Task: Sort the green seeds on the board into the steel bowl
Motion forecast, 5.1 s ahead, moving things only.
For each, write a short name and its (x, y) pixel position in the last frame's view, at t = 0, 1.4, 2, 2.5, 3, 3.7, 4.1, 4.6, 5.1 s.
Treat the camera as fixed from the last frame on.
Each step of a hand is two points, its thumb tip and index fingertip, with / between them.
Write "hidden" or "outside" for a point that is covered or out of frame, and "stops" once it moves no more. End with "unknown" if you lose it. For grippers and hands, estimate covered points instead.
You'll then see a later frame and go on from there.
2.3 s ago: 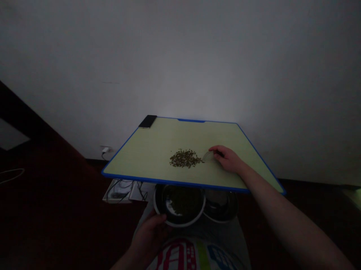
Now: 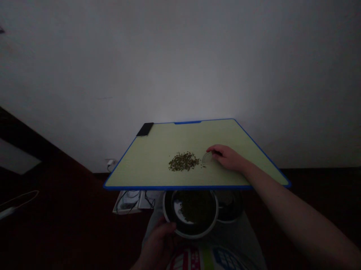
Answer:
right hand: (213, 154)/(205, 153) (212, 155)/(205, 154) (212, 156)/(204, 154) (211, 155)/(203, 152) (210, 154)/(202, 151) (212, 160)/(205, 155) (210, 162)/(204, 158) (212, 159)/(206, 155) (210, 159)/(204, 154)

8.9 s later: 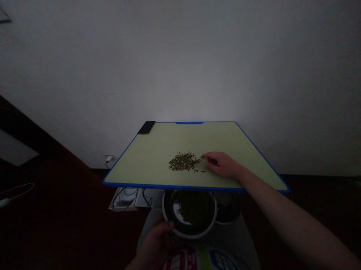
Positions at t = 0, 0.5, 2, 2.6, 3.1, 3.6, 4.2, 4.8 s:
clear plastic scraper: (202, 163) (204, 162) (203, 163) (202, 162) (200, 162) (199, 163) (200, 166) (209, 168)
right hand: (208, 164)/(200, 159) (210, 163)/(202, 158) (209, 163)/(201, 159) (207, 163)/(200, 157) (205, 163)/(198, 158) (203, 164)/(196, 159) (205, 166)/(197, 161) (215, 167)/(209, 162)

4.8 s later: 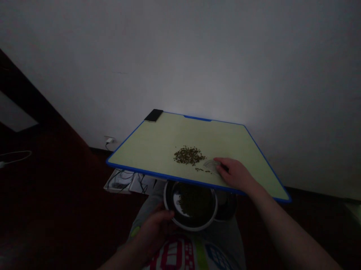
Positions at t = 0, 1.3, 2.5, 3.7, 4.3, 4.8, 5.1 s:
clear plastic scraper: (212, 166) (198, 174) (210, 167) (206, 165) (204, 165) (198, 162) (193, 170)
right hand: (218, 166)/(212, 160) (204, 172)/(198, 166) (216, 167)/(210, 162) (210, 165)/(205, 158) (208, 164)/(204, 158) (202, 162)/(195, 156) (200, 167)/(191, 162)

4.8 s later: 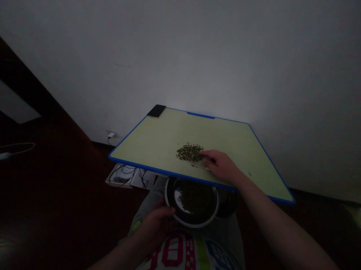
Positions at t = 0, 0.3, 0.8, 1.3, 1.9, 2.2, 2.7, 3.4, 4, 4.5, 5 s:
clear plastic scraper: (200, 160) (196, 167) (196, 171) (198, 173) (224, 165) (219, 159) (210, 160) (206, 174) (207, 174) (205, 174) (203, 175)
right hand: (205, 159)/(198, 154) (203, 164)/(193, 159) (202, 168)/(193, 163) (203, 171)/(193, 166) (228, 163)/(222, 157) (225, 159)/(220, 154) (216, 160)/(210, 154) (211, 171)/(202, 165) (212, 171)/(204, 164) (210, 171)/(202, 166) (210, 173)/(201, 166)

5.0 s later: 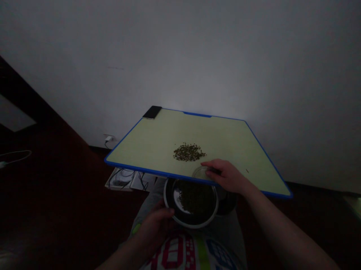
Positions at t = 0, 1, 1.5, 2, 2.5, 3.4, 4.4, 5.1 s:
clear plastic scraper: (201, 174) (217, 154) (215, 150) (211, 150) (208, 155) (206, 158) (208, 159) (210, 154)
right hand: (207, 172)/(199, 166) (222, 153)/(219, 148) (221, 149)/(218, 144) (218, 151)/(213, 145) (214, 156)/(208, 151) (212, 157)/(206, 152) (215, 158)/(208, 154) (216, 156)/(211, 152)

